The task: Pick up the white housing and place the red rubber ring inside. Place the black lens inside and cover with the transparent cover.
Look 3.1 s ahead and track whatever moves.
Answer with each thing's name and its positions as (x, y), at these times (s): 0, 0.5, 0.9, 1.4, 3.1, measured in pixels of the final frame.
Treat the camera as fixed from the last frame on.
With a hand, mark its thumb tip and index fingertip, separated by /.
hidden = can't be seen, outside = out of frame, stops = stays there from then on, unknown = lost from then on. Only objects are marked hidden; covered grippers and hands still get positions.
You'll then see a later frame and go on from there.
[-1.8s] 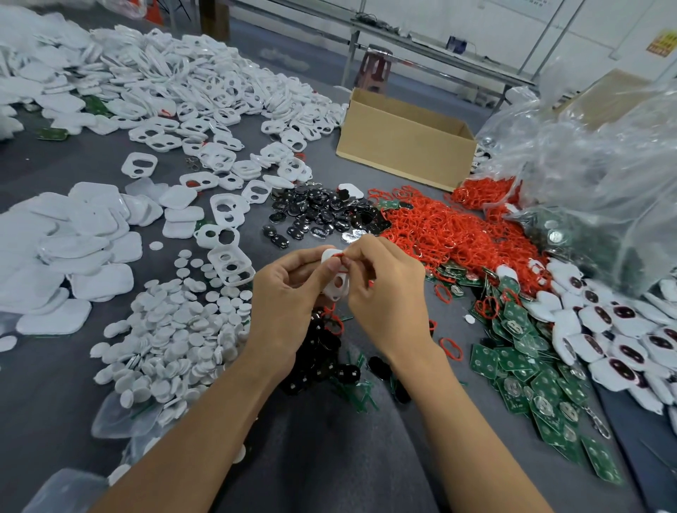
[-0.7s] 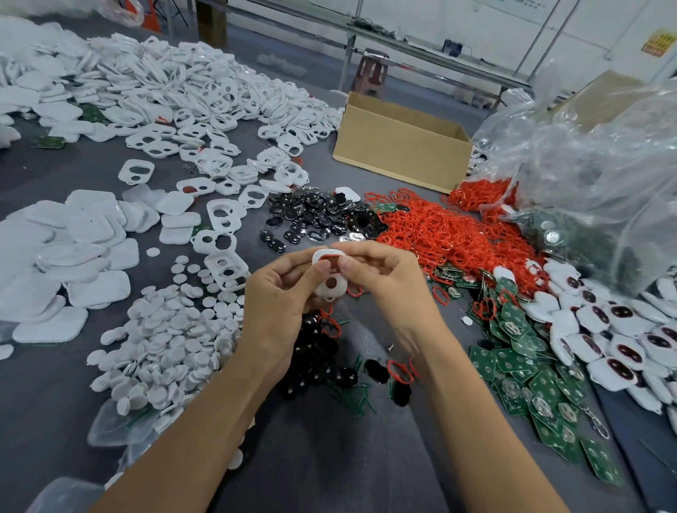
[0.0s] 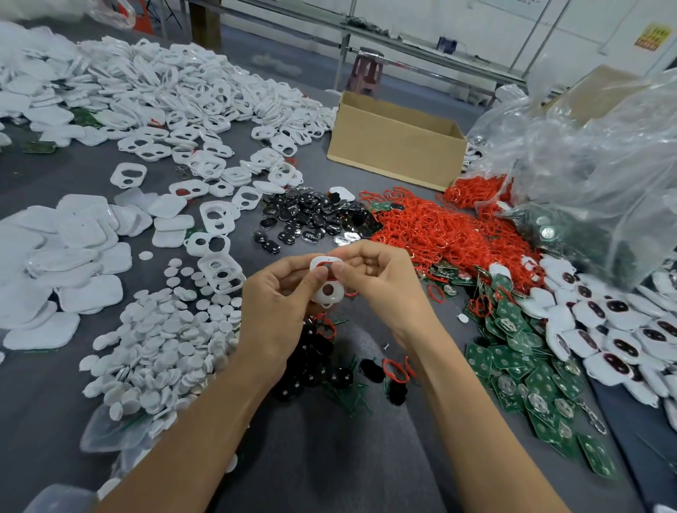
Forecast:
white plastic housing: (327, 280) (324, 278) (322, 276) (313, 261) (311, 272)
red rubber ring: (326, 265) (323, 264) (320, 263) (315, 254) (308, 264)
left hand: (327, 269)/(328, 260) (326, 271)/(326, 258) (324, 271)/(324, 256) (318, 267)/(324, 245) (311, 276)/(319, 261)
right hand: (330, 265)/(328, 260) (330, 260)/(327, 259) (327, 261)/(326, 261) (334, 244)/(316, 247) (329, 273)/(313, 264)

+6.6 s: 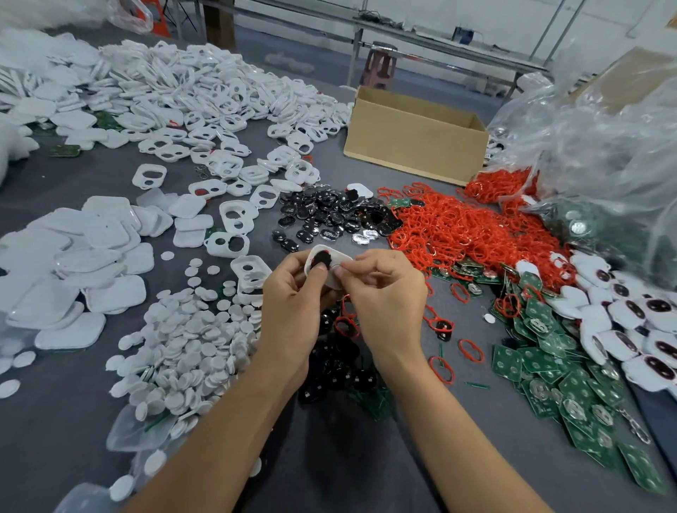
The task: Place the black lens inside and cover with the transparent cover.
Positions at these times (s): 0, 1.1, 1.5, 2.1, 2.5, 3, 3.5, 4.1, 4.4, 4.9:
white plastic housing: (329, 265) (328, 267) (317, 267) (342, 267) (331, 275) (333, 276) (362, 271) (352, 268) stops
black oval lens: (320, 260) (319, 264) (309, 263) (335, 263) (325, 269) (327, 271) (352, 269) (342, 267) stops
right hand: (338, 270)/(342, 268) (338, 276)/(329, 260) (336, 274)/(327, 257) (348, 275)/(349, 264) (340, 285)/(340, 270) (342, 286)/(340, 266) (370, 284)/(363, 238) (376, 235)/(383, 203) (187, 249)/(150, 251) unknown

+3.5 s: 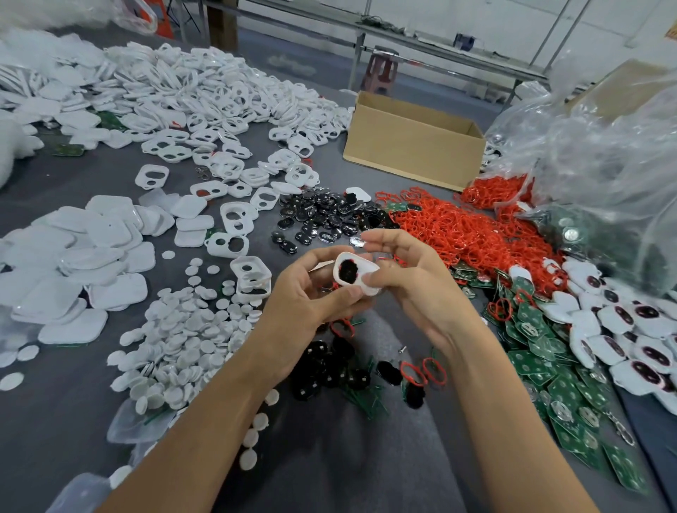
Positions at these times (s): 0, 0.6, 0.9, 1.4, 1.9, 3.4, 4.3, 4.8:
white plastic housing: (358, 273) (349, 269) (351, 269) (352, 273) (359, 277) (334, 263) (335, 265) (329, 264)
black oval lens: (348, 271) (338, 269) (340, 270) (342, 272) (348, 275) (325, 262) (328, 265) (319, 262)
left hand: (363, 289)/(356, 257) (356, 291)/(340, 255) (352, 292)/(341, 269) (355, 293)/(337, 262) (358, 301)/(347, 266) (349, 282)/(327, 248) (353, 284)/(330, 249) (325, 266)/(322, 251)
right hand: (365, 286)/(360, 241) (372, 238)/(379, 208) (189, 248)/(154, 250) unknown

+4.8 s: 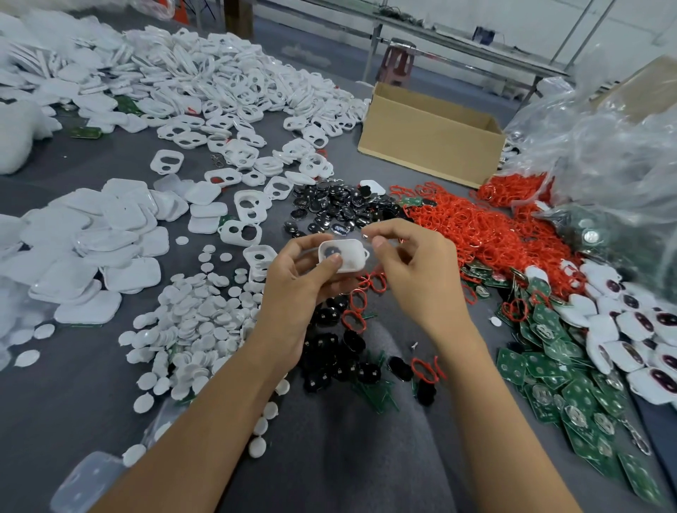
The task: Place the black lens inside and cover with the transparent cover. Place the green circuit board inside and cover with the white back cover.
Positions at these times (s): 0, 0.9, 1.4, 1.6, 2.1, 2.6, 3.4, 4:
white plastic housing: (343, 256) (349, 256) (356, 263) (354, 263) (353, 262) (351, 264) (343, 261) (341, 260)
black oval lens: (332, 254) (339, 257) (346, 263) (344, 263) (343, 263) (342, 264) (340, 262) hidden
transparent cover: (343, 255) (348, 255) (355, 262) (353, 261) (352, 262) (349, 264) (340, 260) hidden
green circuit board: hidden hidden hidden (479, 274) (393, 248) (362, 240) (351, 253) (342, 261)
left hand: (338, 258)/(336, 243) (356, 276)/(346, 241) (362, 282)/(354, 245) (361, 282)/(354, 245) (361, 281)/(354, 245) (362, 282)/(353, 245) (359, 277)/(350, 245) (357, 276)/(349, 245)
right hand: (377, 238)/(362, 232) (505, 285)/(490, 259) (456, 267)/(473, 271) (455, 268)/(470, 275) (397, 268)/(390, 231) (378, 243)/(372, 233) (360, 258)/(350, 252) (364, 259)/(342, 251)

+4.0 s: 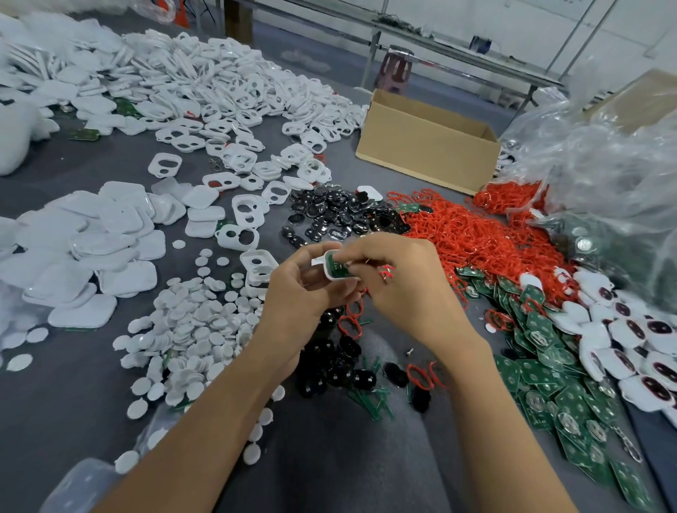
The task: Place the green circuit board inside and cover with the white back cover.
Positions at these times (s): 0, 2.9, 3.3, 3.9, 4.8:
white plastic housing: (338, 265) (351, 272) (345, 283) (349, 284) (350, 276)
green circuit board: (340, 267) (350, 271) (347, 281) (349, 284) hidden
white back cover: hidden (297, 256) (340, 257) (345, 267) (350, 271)
left hand: (354, 282)/(347, 251) (333, 280)/(340, 276) (339, 272)/(346, 260) (342, 275)/(349, 265) (343, 275)/(350, 258)
right hand: (360, 265)/(339, 257) (295, 259)/(296, 245) (337, 247)/(337, 212) (344, 260)/(336, 254) (359, 287)/(343, 255)

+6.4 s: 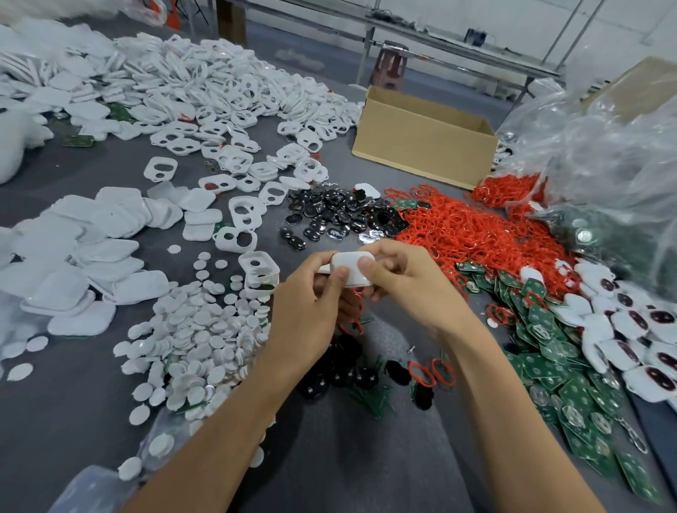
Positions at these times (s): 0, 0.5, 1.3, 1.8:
white plastic housing: (352, 271) (349, 269) (356, 255) (350, 259)
left hand: (343, 265)/(351, 260) (338, 263)/(339, 260) (349, 272)/(345, 239) (339, 259)/(335, 231)
right hand: (357, 260)/(351, 263) (348, 268)/(333, 261) (353, 250)/(345, 239) (354, 269)/(351, 263)

